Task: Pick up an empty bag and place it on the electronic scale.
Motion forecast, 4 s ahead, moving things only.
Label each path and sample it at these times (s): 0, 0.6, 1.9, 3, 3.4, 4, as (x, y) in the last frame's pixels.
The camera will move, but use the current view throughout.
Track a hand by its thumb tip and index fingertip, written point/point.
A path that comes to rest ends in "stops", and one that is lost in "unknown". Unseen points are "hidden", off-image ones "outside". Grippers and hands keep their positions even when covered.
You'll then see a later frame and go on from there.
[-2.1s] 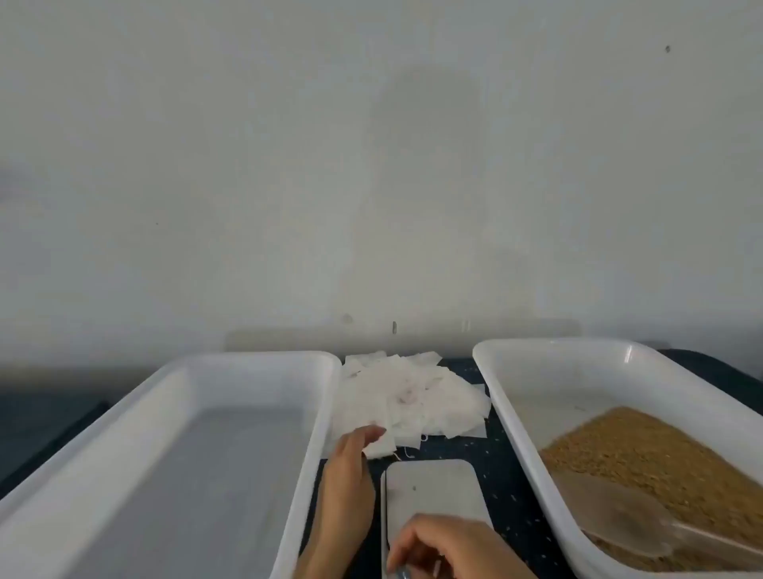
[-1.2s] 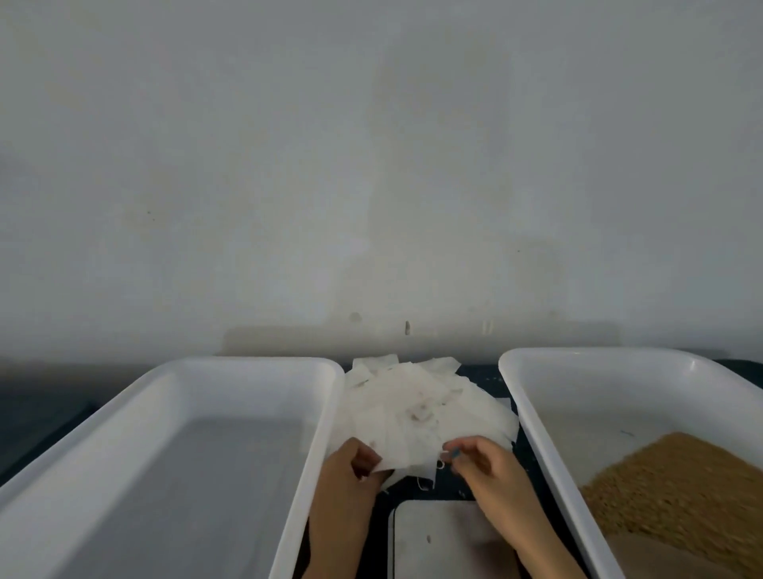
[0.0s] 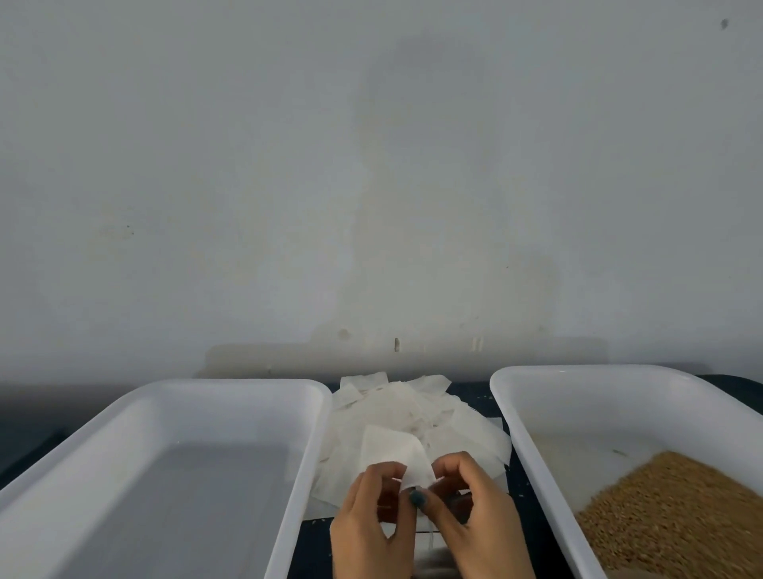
white drawstring filter bag: (395, 456) (396, 455) (402, 490) (417, 506) (423, 543) (449, 557)
clear plastic scoop: (644, 574) (644, 574) (644, 574) (644, 574) (644, 574) outside
left hand: (419, 498)/(412, 482) (407, 482)/(410, 490) (389, 492)/(404, 466) (441, 543)/(412, 440) (441, 563)/(439, 523) outside/(459, 536)
right hand: (405, 492)/(424, 479) (407, 490)/(438, 470) (422, 515)/(415, 520) (428, 523)/(442, 525) outside/(424, 576) outside

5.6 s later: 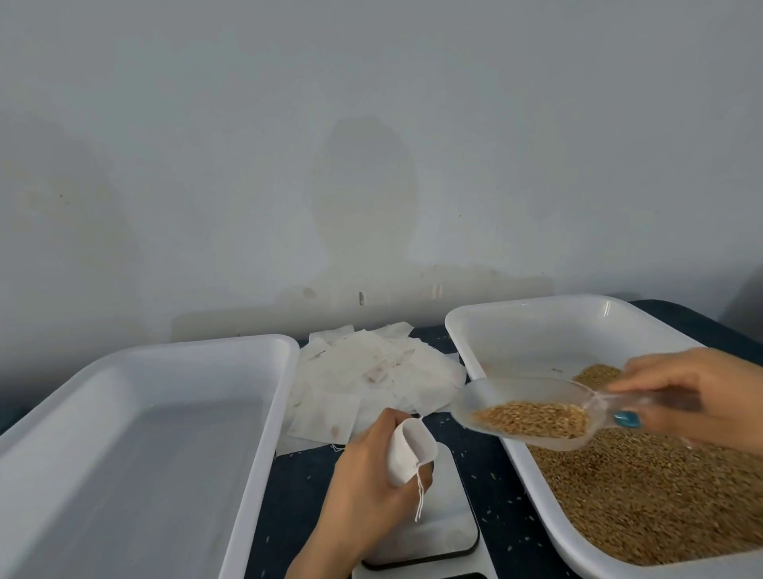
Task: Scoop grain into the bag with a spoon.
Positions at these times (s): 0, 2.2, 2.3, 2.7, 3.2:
white drawstring filter bag: hidden (383, 442) (388, 447) (402, 477) (403, 472)

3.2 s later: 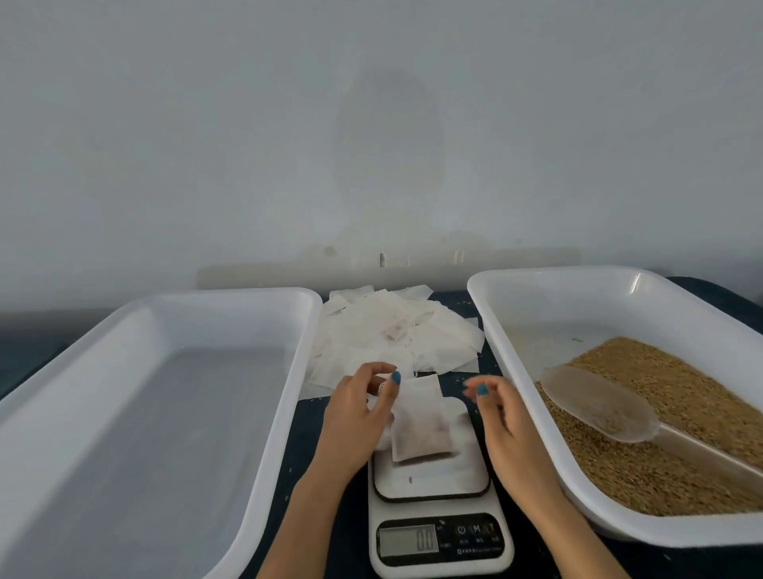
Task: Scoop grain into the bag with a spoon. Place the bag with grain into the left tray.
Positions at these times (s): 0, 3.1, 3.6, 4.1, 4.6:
white drawstring filter bag: hidden hidden hidden (354, 352) (424, 338)
left hand: (398, 375)/(397, 369) (356, 360)/(360, 344) (357, 365)/(350, 369) (352, 357)/(345, 346) (409, 368)/(419, 341)
right hand: (477, 390)/(465, 385) (432, 359)/(422, 336) (438, 385)/(427, 375) (439, 383)/(427, 371) (422, 357)/(415, 344)

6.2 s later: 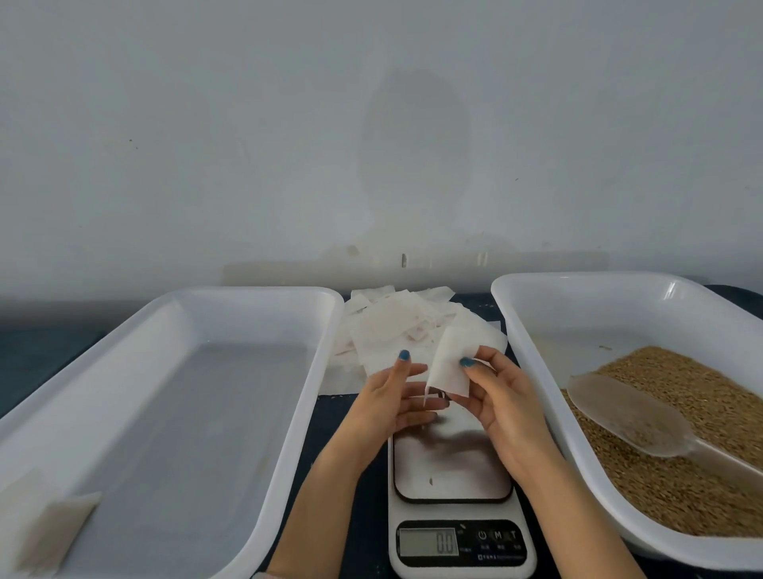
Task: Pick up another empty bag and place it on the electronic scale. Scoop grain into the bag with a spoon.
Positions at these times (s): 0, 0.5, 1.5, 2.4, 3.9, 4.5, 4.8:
white drawstring filter bag: (457, 355) (420, 349) (434, 356) (418, 394) hidden hidden hidden
left hand: (408, 354)/(428, 370) (398, 351)/(395, 351) (438, 380)/(434, 375) (431, 414)/(411, 372) unknown
right hand: (465, 364)/(464, 353) (454, 371)/(461, 357) (450, 378)/(444, 375) (438, 374)/(442, 370) unknown

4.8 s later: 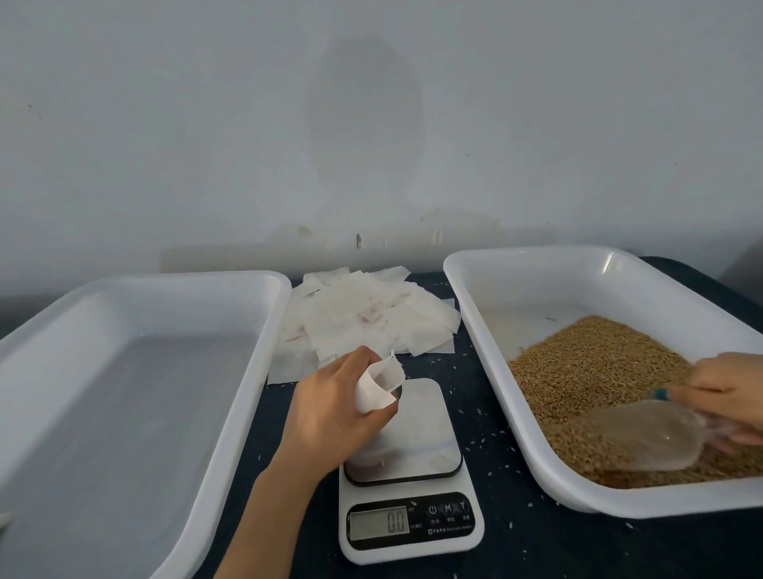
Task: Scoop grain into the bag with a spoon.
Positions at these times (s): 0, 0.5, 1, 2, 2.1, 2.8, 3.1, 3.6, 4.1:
white drawstring filter bag: hidden hidden hidden (378, 385) (379, 386) (361, 375) (362, 369) (366, 357) (383, 398)
clear plastic scoop: hidden hidden hidden (458, 324) (457, 327) (519, 358) (547, 372) (595, 395) (595, 395)

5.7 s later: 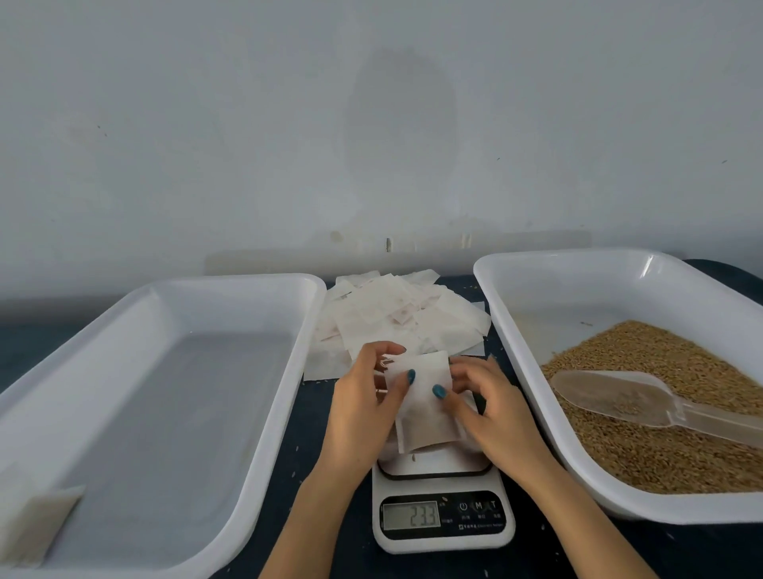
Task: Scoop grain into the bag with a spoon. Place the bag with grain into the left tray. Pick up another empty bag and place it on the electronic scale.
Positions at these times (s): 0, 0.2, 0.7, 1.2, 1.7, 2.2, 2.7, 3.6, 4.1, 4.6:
white drawstring filter bag: (422, 402) (415, 402) (229, 469) (32, 540) stops
white drawstring filter bag: hidden hidden hidden hidden hidden (372, 370) (380, 327) (420, 376) (426, 374) (420, 393)
left hand: (409, 372)/(405, 351) (418, 394)/(404, 364) unknown
right hand: (436, 391)/(435, 380) (424, 386)/(425, 391) (419, 408)/(410, 407) (419, 418)/(411, 413) (437, 404)/(426, 398) (450, 395)/(441, 384) (435, 386)/(425, 378) (429, 367)/(433, 387) (424, 377)/(433, 394) (420, 388)/(424, 381)

